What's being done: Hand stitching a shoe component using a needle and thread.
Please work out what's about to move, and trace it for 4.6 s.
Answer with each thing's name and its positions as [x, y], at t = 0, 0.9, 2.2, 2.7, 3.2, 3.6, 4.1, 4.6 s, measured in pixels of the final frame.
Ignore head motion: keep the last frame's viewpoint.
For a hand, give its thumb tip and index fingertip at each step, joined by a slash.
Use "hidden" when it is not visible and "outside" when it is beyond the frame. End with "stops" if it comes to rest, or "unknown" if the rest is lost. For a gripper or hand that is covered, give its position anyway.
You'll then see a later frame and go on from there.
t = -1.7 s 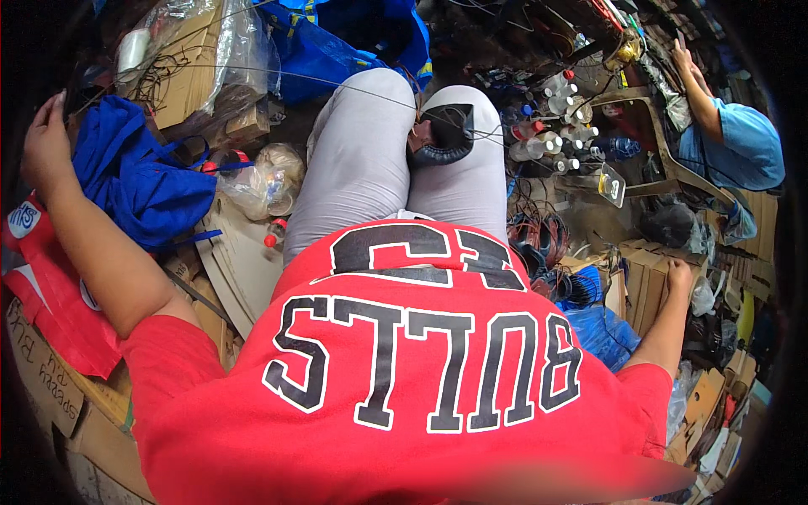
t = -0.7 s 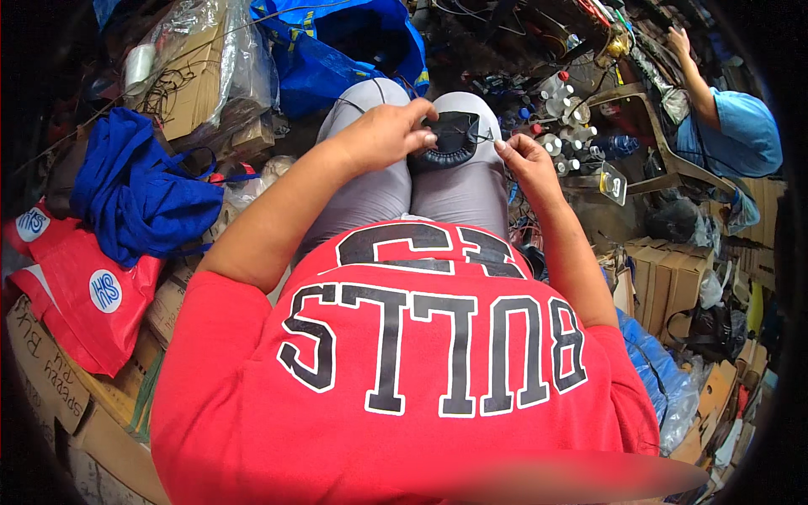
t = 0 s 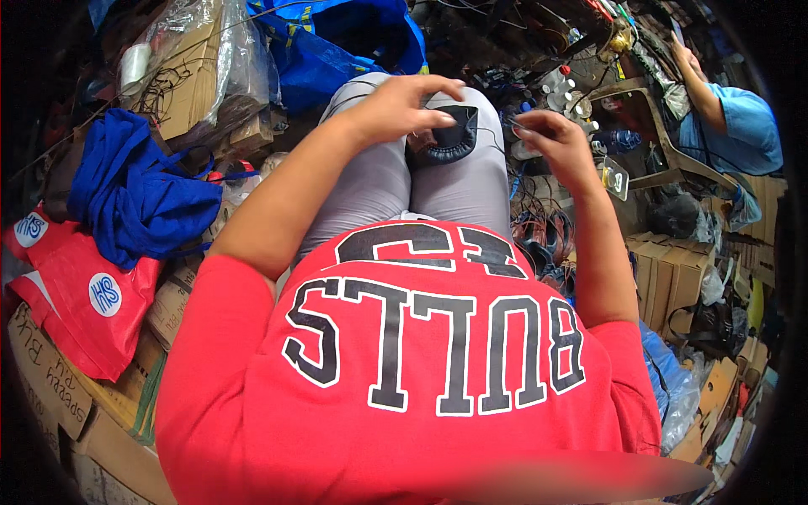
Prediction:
dark navy and brown leather shoe upper: [446, 135] [451, 142] [450, 145] [449, 139] [447, 135] [447, 135] [447, 135] [464, 140]
black stitching thread: [492, 133] [488, 140] [480, 134] [470, 130] [484, 128] [485, 138] [496, 142] [371, 102]
left hand: [444, 120]/[455, 100] [469, 133]/[478, 128] [463, 131]/[469, 121] [423, 133]/[424, 117] [433, 54]/[447, 88] [425, 52]/[410, 87] [325, 86]/[331, 56] [454, 165]/[456, 145]
right hand: [528, 134]/[522, 118] [489, 147]/[487, 136] [495, 138]/[484, 131] [496, 142]/[494, 128] [542, 96]/[531, 110] [549, 103]/[547, 136] [552, 137]/[553, 112] [479, 129]/[488, 145]

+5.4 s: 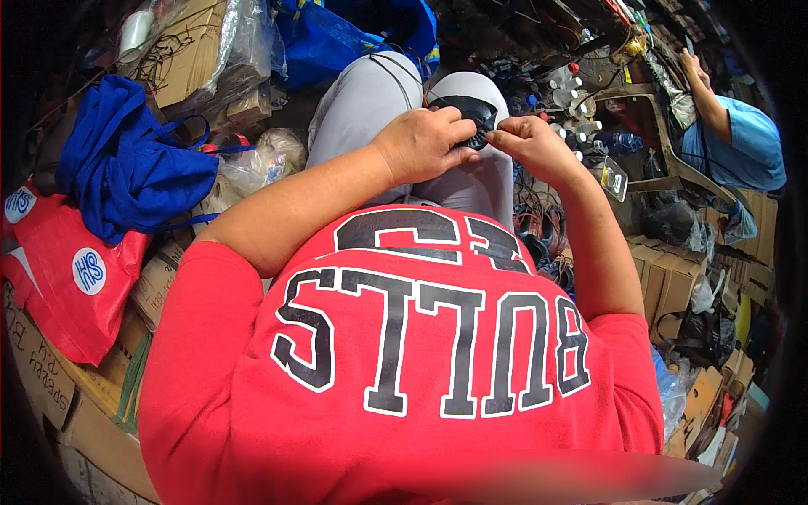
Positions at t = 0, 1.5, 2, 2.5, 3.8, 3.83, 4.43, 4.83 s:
dark navy and brown leather shoe upper: [466, 119] [382, 81] [382, 74] [366, 53] [310, 60] [312, 58] [326, 49] [324, 45]
black stitching thread: [398, 78] [470, 116] [477, 124] [471, 107] [463, 104] stops
left hand: [473, 157]/[465, 138] [320, 84]/[329, 77] [313, 71]/[319, 71] [292, 52]/[293, 54] [333, 100]/[326, 77] [334, 97]/[326, 74] [357, 92]/[348, 70] [348, 99]/[352, 73]
right hand: [486, 134]/[499, 153] [505, 173]/[493, 156] [516, 151]/[510, 137] [500, 149]/[499, 130] [601, 30]/[603, 34] [584, 40]/[586, 44] [517, 47]/[526, 37] [551, 65]/[553, 56]

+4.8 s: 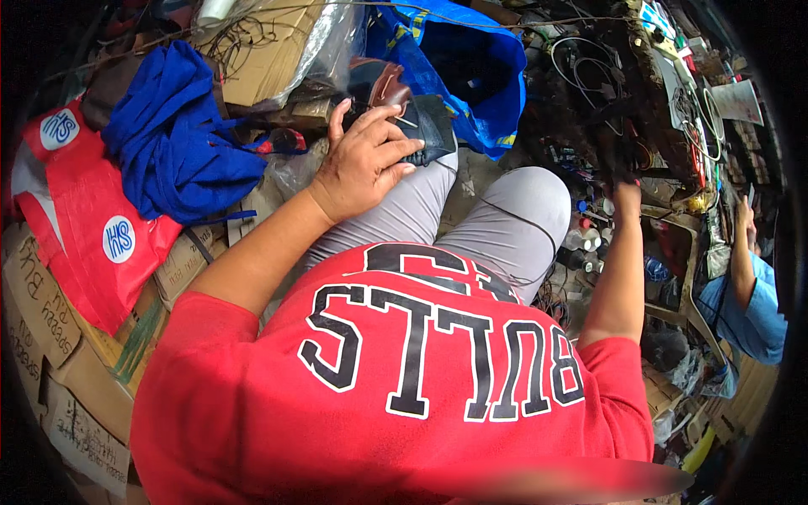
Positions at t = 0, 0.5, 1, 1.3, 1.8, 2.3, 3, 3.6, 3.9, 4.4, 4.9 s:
dark navy and brown leather shoe upper: [401, 114] [400, 114] [387, 108] [383, 107] [381, 108] [377, 106] [380, 108] [402, 135] [401, 150] [400, 157] [401, 159]
dark-handled awl: hidden [577, 200] [471, 174] [470, 173] [469, 167] [464, 166] [462, 163] [460, 158] [467, 164] [468, 169] [462, 169]
left hand: [407, 171]/[419, 148] [440, 175]/[437, 149] [437, 170]/[433, 148] [435, 169]/[434, 146] [430, 169]/[428, 145] [426, 168]/[424, 143] [423, 168]/[421, 147] [423, 131]/[446, 109] [407, 150]/[425, 114] [425, 151]/[425, 125] [423, 156]/[425, 135]
right hand: [610, 171]/[615, 161] [597, 195]/[568, 180] [466, 187]/[458, 156] [463, 182]/[457, 152] [462, 177]/[452, 153] [456, 176]/[448, 152] [456, 170]/[446, 150] [450, 172]/[438, 157] [466, 177]/[451, 160] [473, 178]/[463, 154] [462, 168]/[467, 168]

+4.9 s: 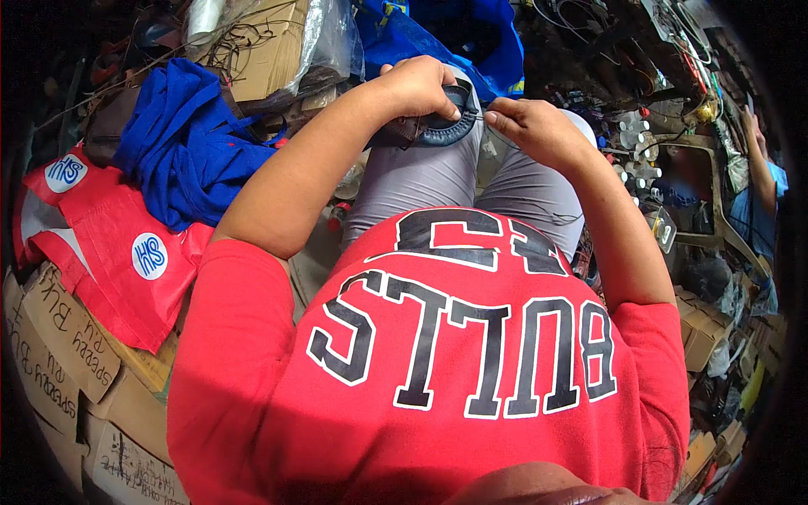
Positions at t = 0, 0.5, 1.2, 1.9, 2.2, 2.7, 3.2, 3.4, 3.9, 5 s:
dark navy and brown leather shoe upper: [427, 122] [429, 126] [430, 130] [430, 125] [430, 128] [440, 134] [413, 84] [416, 86] [412, 83] [410, 78]
dark-handled awl: [489, 117] [482, 116] [480, 114] [477, 113] [475, 115] [486, 120] [497, 124] [503, 126] [515, 131] [495, 125]
left hand: [448, 115]/[445, 96] [454, 117]/[447, 100] [451, 114]/[453, 103] [448, 109]/[445, 98] [449, 113]/[444, 100] [459, 105]/[464, 86] [439, 133]/[456, 109] [457, 135]/[468, 110] [456, 128]/[457, 106] [450, 125]/[453, 103]
right hand: [489, 116]/[493, 117] [482, 115]/[487, 114] [481, 121]/[485, 122] [479, 112]/[482, 112] [476, 117]/[481, 115] [480, 123]/[483, 115] [489, 136]/[484, 124] [496, 136]/[490, 129] [504, 139]/[496, 122] [486, 137]/[478, 124]

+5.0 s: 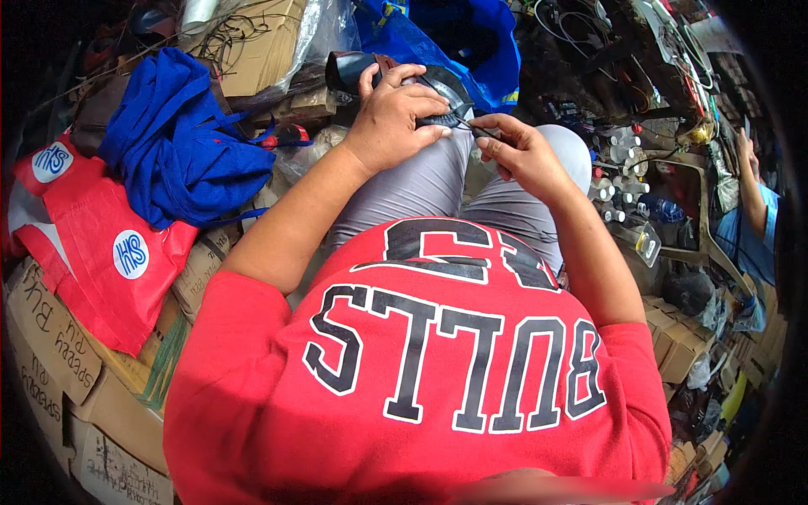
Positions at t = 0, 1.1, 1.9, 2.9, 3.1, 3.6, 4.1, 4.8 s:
dark-handled awl: [487, 135] [479, 155] [468, 136] [460, 133] [482, 138] [492, 129] [474, 128] [478, 134]
left hand: [442, 132]/[446, 110] [435, 130]/[444, 109] [442, 142]/[446, 124] [438, 146]/[440, 129] [436, 145]/[440, 128] [434, 137]/[429, 118] [440, 138]/[440, 122] [438, 147]/[441, 132]
right hand: [477, 146]/[469, 132] [464, 147]/[461, 127] [483, 159]/[471, 135] [462, 129]/[474, 134] [457, 136]/[472, 154] [491, 133]/[490, 139] [471, 129]/[475, 130] [463, 134]/[471, 133]

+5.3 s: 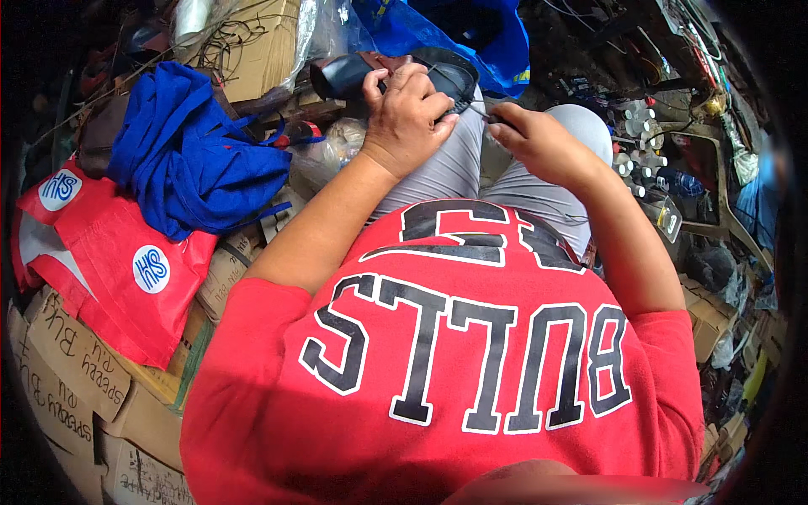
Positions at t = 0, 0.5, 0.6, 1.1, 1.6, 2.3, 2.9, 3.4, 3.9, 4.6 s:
dark navy and brown leather shoe upper: [401, 76] [403, 77] [401, 77] [403, 78] [398, 70] [418, 107] [414, 105] [414, 105] [415, 93] [412, 97]
dark-handled awl: [495, 121] [480, 114] [480, 113] [474, 115] [460, 112] [510, 130] [506, 121] [486, 122] stops
left hand: [451, 121]/[449, 107] [447, 118]/[443, 104] [448, 117]/[443, 103] [447, 120]/[445, 106] [446, 118]/[444, 106] [454, 94]/[446, 74] [448, 92]/[444, 72] [445, 91]/[438, 69] [447, 137]/[437, 106] [444, 131]/[443, 111]
right hand: [491, 127]/[493, 121] [477, 120]/[481, 115] [476, 119]/[480, 116] [475, 121]/[479, 117] [461, 122]/[467, 119] [491, 113]/[480, 123] [499, 120]/[497, 127] [478, 123]/[479, 121] [476, 119]/[477, 114] [475, 125]/[478, 120]

